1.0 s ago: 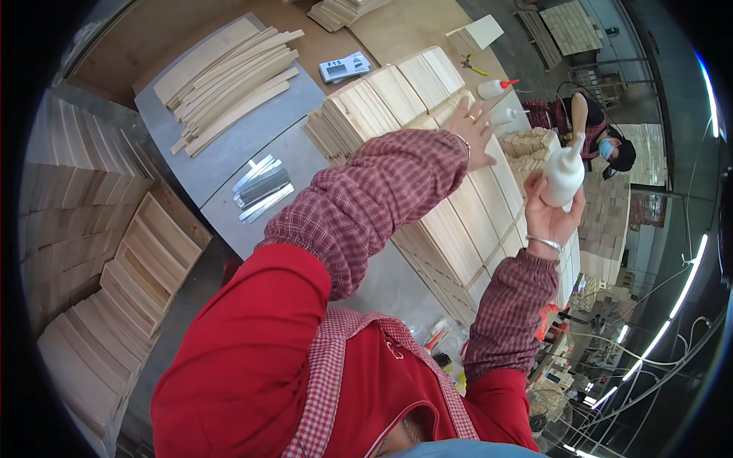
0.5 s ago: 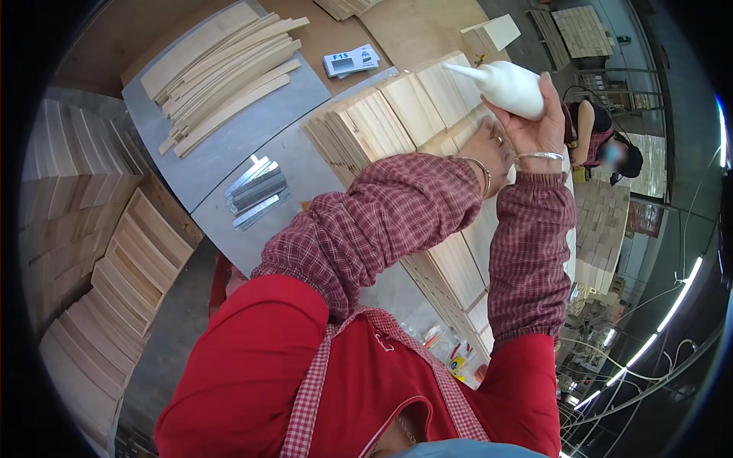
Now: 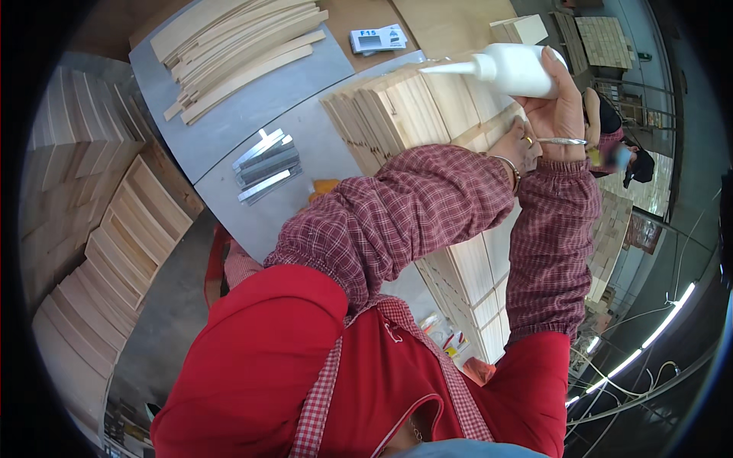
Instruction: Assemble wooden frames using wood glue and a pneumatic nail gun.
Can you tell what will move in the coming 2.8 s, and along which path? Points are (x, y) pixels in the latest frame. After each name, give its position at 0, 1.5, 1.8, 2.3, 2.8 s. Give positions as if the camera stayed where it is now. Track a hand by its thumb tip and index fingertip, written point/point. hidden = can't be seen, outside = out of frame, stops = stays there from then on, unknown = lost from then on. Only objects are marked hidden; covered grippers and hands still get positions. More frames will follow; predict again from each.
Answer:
white plastic glue bottle: (512, 70) (515, 45) (529, 49) (548, 49) (564, 53)
left hand: (519, 174)/(518, 162) (518, 170)/(528, 152) stops
right hand: (545, 56)/(533, 52) (525, 24)/(525, 20) (542, 27)/(539, 24) (558, 27)/(562, 27) (571, 33)/(581, 39)

